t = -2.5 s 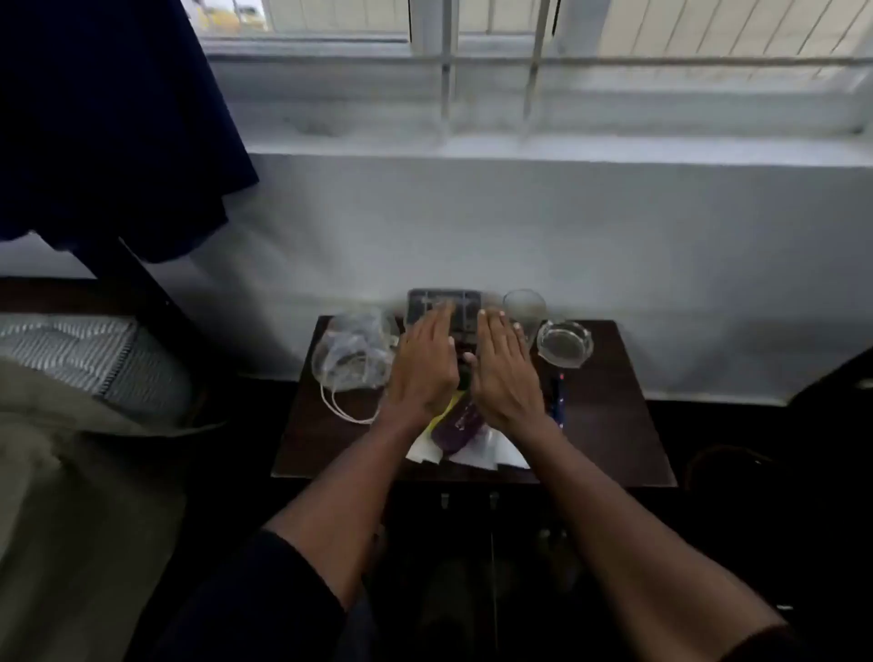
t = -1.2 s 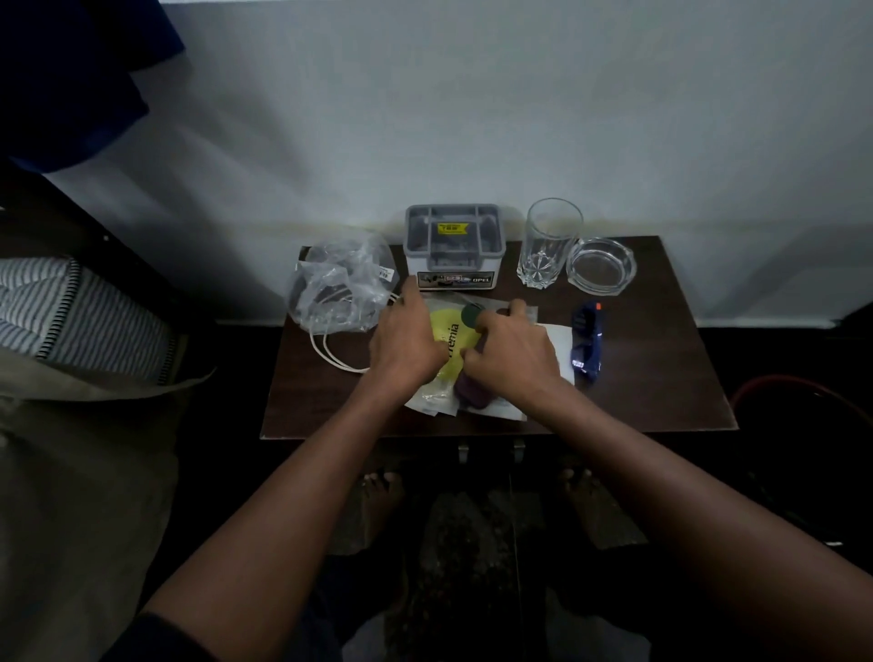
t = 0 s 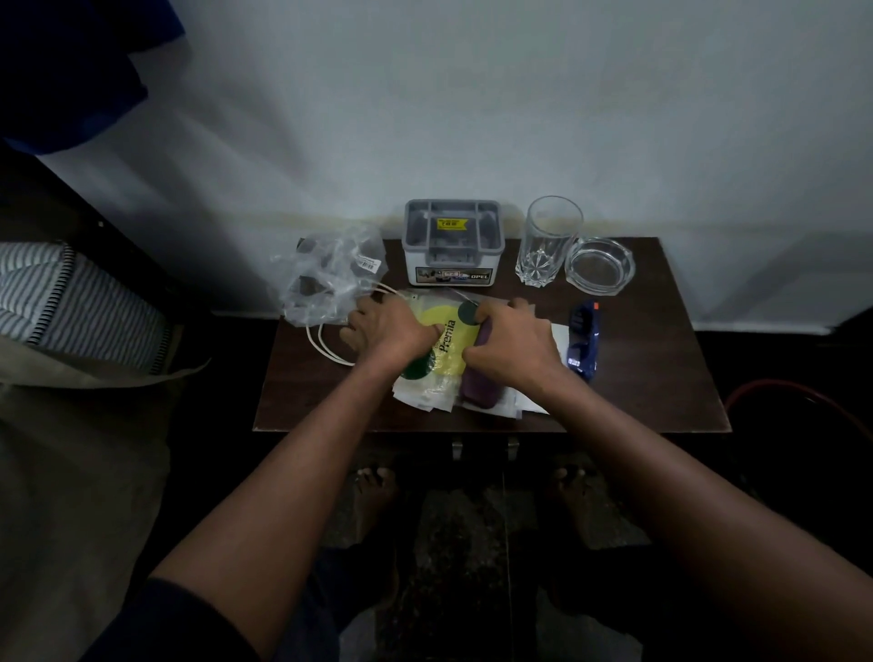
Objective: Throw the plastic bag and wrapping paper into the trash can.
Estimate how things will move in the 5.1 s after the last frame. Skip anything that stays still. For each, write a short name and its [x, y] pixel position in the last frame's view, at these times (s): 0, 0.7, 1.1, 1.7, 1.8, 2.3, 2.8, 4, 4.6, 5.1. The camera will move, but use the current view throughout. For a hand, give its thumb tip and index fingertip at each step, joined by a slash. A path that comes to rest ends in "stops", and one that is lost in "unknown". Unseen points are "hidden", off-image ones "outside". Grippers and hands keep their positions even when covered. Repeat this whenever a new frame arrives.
clear crumpled plastic bag: [331, 277] [331, 277] [331, 277] [331, 277] [331, 277] [296, 265] [415, 227] [766, 328] outside [827, 491]
wrapper with yellow and green print: [443, 338] [432, 317] [367, 293] [335, 230] [374, 210] [380, 238] [395, 286] outside outside outside
purple glasses case: [483, 366] [505, 344] [493, 362] stops
left hand: [445, 326]/[390, 306] [396, 301]/[384, 275] [328, 288]/[336, 279] [363, 287]/[361, 273] [342, 256]/[331, 237] [268, 268]/[275, 244] [361, 290]/[398, 231] [666, 339]/[694, 302] outside/[858, 405] [813, 456]/[762, 428]
right hand: [472, 353]/[475, 318] [486, 319]/[488, 298] [456, 345]/[464, 314] [412, 269]/[419, 244] [444, 275]/[442, 241] [458, 283]/[443, 247] [468, 243]/[429, 249] [807, 372]/[775, 350] outside outside/[871, 458]

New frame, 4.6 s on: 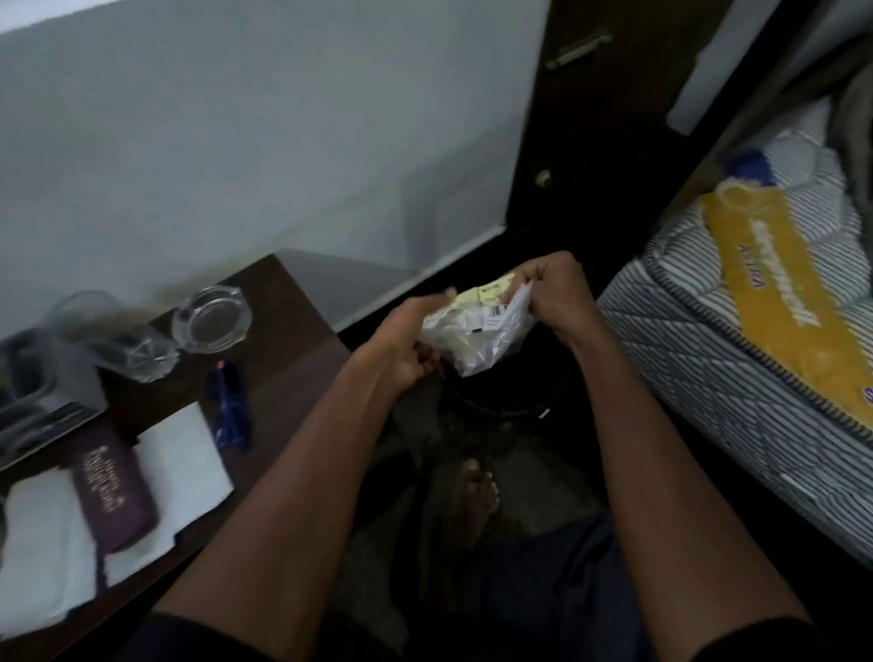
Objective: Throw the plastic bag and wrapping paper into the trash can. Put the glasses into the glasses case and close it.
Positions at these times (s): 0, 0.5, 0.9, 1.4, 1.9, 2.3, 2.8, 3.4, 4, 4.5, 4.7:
clear crumpled plastic bag: [477, 334] [511, 375] [497, 379] [474, 364] stops
wrapper with yellow and green print: [484, 300] [502, 350] [493, 367] hidden hidden hidden hidden hidden hidden hidden hidden
purple glasses case: [112, 487] [112, 487] [112, 487] [112, 487] [112, 487] [112, 487] [112, 487] [67, 476] [82, 475] [46, 457] [37, 438]
left hand: [453, 300]/[451, 319] [493, 353]/[462, 350] [484, 363]/[469, 340] [420, 333]/[433, 319] [188, 384]/[211, 360] [31, 491]/[64, 468] outside/[13, 489] [8, 464]/[50, 467] [37, 466]/[63, 458] [6, 441]/[18, 406] [39, 474]/[21, 412]
right hand: [530, 308]/[505, 304] [542, 345]/[515, 334] [522, 369]/[502, 361] [466, 339]/[459, 332] [219, 375]/[220, 372] [107, 455]/[83, 467] [30, 520]/[87, 422] [12, 489]/[39, 444] [33, 500]/[67, 442] [34, 445]/[56, 439] [19, 437]/[48, 432]

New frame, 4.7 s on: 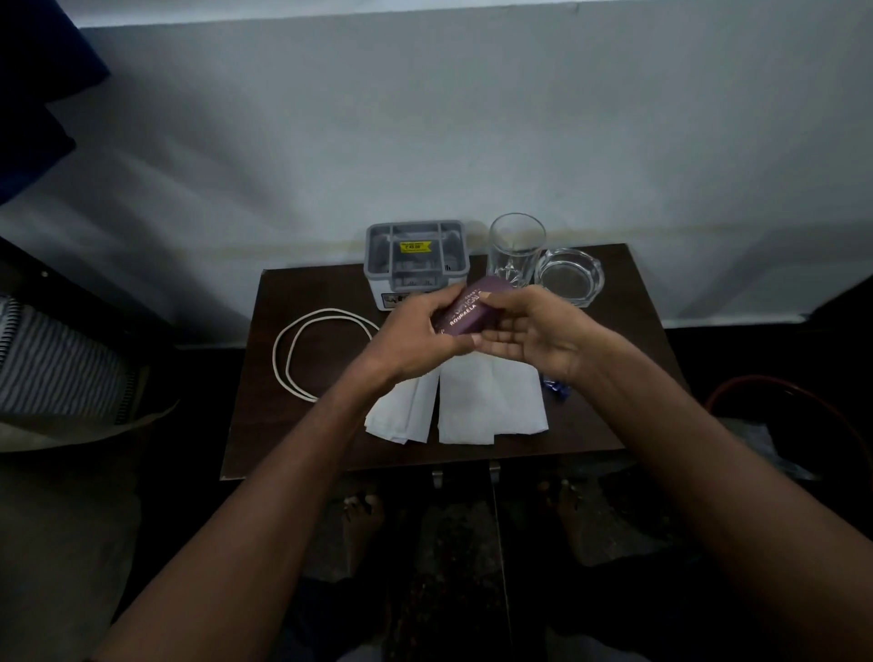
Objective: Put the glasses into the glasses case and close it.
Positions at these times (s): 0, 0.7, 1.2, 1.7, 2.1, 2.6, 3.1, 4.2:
purple glasses case: [471, 308] [487, 311] [480, 307] [507, 329] [509, 344] [501, 348] [494, 368] [491, 359]
blue glasses: [555, 389] [555, 389] [555, 389] [555, 389] [575, 348] [530, 326] [506, 349] [489, 381]
left hand: [481, 338]/[474, 285] [470, 315]/[469, 318] [455, 288]/[465, 291] [494, 318]/[493, 308] [494, 338]/[497, 316] [495, 342]/[498, 327] [482, 317]/[493, 316] [454, 330]/[484, 315]
right hand: [481, 304]/[479, 308] [477, 311]/[478, 306] [499, 307]/[484, 295] [558, 355]/[587, 346] [583, 340]/[592, 330] [532, 337]/[520, 328] [520, 349]/[494, 345] [521, 381]/[550, 360]

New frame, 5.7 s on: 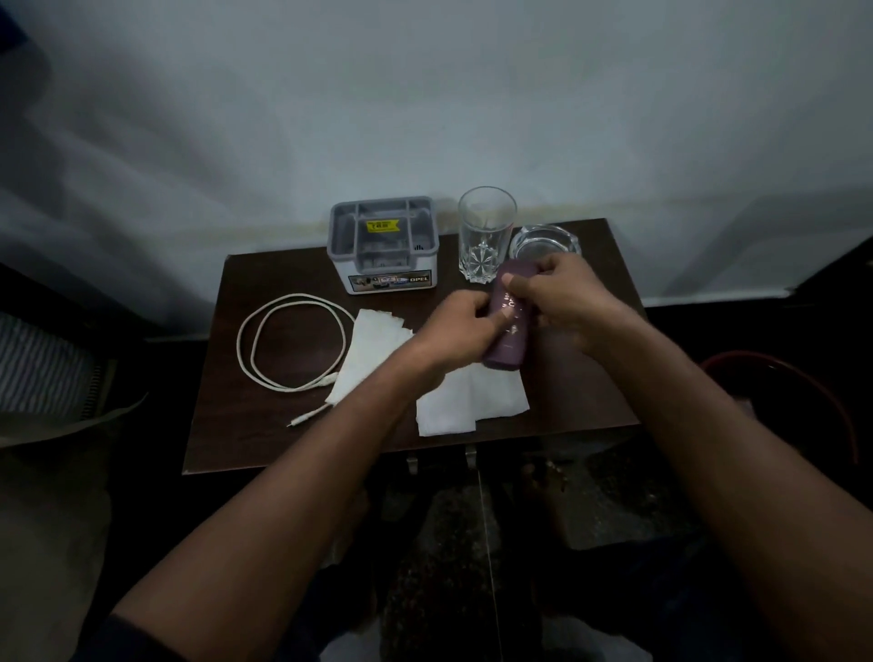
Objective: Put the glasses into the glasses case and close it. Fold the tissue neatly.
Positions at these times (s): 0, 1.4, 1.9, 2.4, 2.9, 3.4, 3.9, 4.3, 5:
purple glasses case: [510, 315] [544, 331] stops
stack of white tissues: [368, 352] [368, 352] [368, 352] [368, 352] [368, 352] [325, 394] [320, 399] [387, 393] [400, 397]
white folded tissue: [445, 404] [445, 404] [415, 362] [393, 349] [388, 332] [390, 344] [393, 360] [412, 345] [394, 386]
white folded tissue: [499, 392] [499, 392] [463, 335] [441, 335] [350, 356] [357, 376] [352, 385] [368, 370] hidden
left hand: [512, 311]/[508, 318] [437, 335]/[439, 307] [426, 334]/[429, 311] [421, 308]/[426, 298] [403, 287]/[402, 282] [375, 337]/[353, 338] [368, 339]/[362, 344] [382, 334]/[380, 310] [365, 355]/[380, 318]
right hand: [504, 278]/[515, 276] [482, 335]/[483, 326] [484, 308]/[490, 306] [449, 306]/[449, 303] [412, 276]/[408, 295] [438, 327]/[425, 324] [428, 338]/[419, 334] [455, 321]/[448, 322] [417, 347]/[396, 310]

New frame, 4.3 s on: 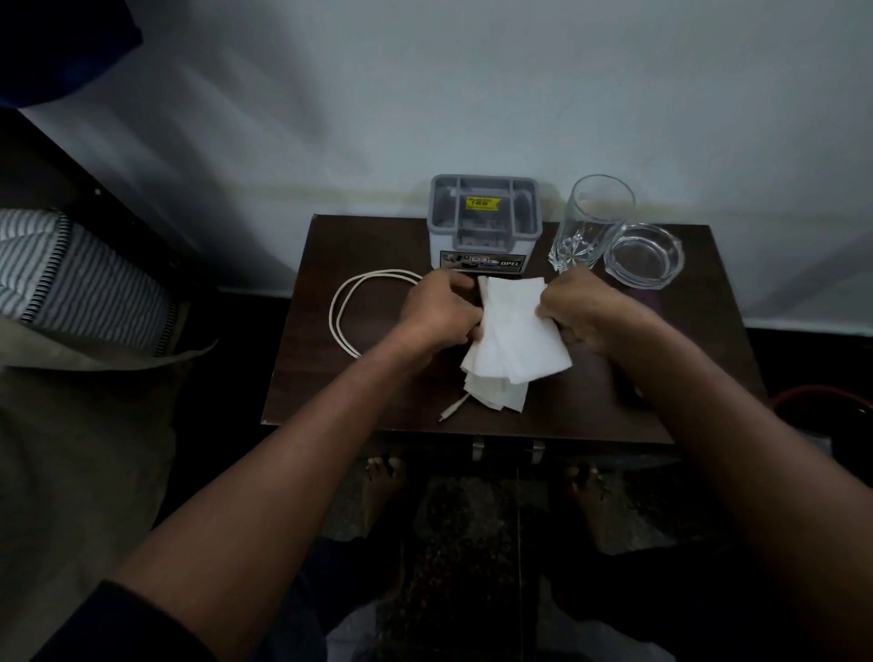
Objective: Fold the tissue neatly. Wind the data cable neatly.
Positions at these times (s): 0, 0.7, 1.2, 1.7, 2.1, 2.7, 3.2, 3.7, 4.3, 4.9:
white data cable: [371, 313] [371, 313] [371, 313] [379, 318] [369, 319] [370, 314] [335, 335] [394, 336] [378, 328] [393, 287]
stack of white tissues: [495, 375] [482, 395] stops
white folded tissue: [524, 330] [485, 386] stops
left hand: [470, 315]/[468, 290] [451, 333]/[469, 298] [442, 330]/[467, 292] [433, 323]/[457, 329] [409, 369]/[401, 350] [370, 305]/[386, 289] [364, 290]/[362, 269] [401, 256]/[378, 232] [368, 238]/[386, 275] [355, 228]/[355, 255]
right hand: [548, 312]/[538, 312] [503, 333]/[485, 292] [509, 330]/[509, 301] [457, 320]/[483, 334] [441, 343]/[428, 339] [414, 316]/[407, 315] [405, 285]/[399, 292] [449, 263]/[445, 271] [455, 283]/[434, 252] [509, 240]/[497, 248]

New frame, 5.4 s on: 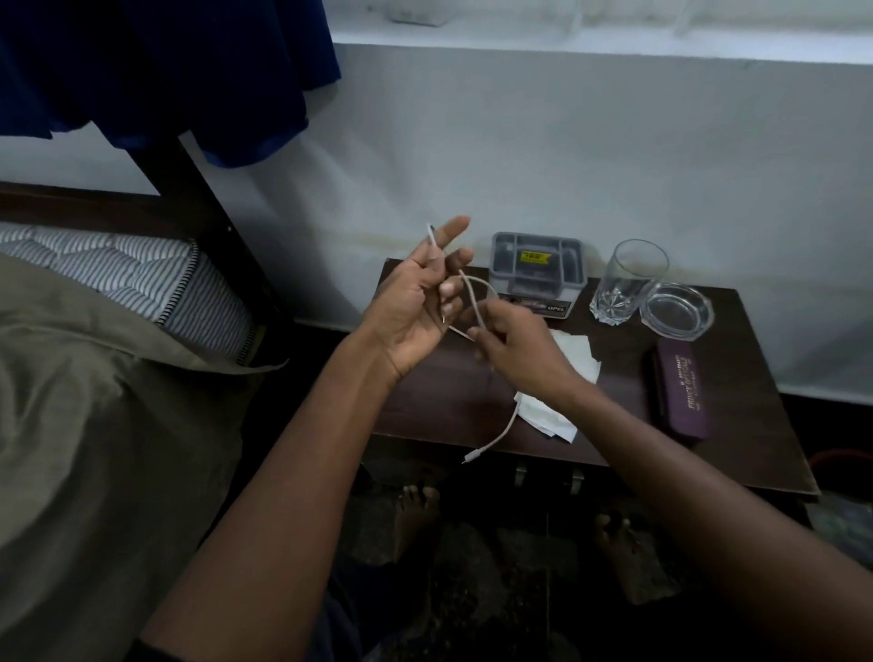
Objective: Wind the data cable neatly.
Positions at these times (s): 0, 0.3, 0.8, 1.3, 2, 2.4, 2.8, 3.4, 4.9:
white data cable: [468, 311] [460, 312] [472, 317] [437, 322] [474, 350] [473, 319] [428, 305] [483, 325] [505, 288]
left hand: [443, 253]/[468, 232] [435, 247]/[467, 258] [459, 291]/[485, 325] [423, 224]/[435, 242] [455, 297]/[452, 334] [456, 290]/[437, 301] [409, 230]/[427, 250] [494, 294]/[478, 313] [488, 253]/[464, 283]
right hand: [475, 333]/[465, 325] [449, 365]/[440, 355] [483, 296]/[488, 299] [436, 327]/[439, 357] [450, 340]/[454, 357] [491, 286]/[504, 310] [445, 346]/[465, 378] [517, 284]/[517, 304] [540, 264]/[536, 267]

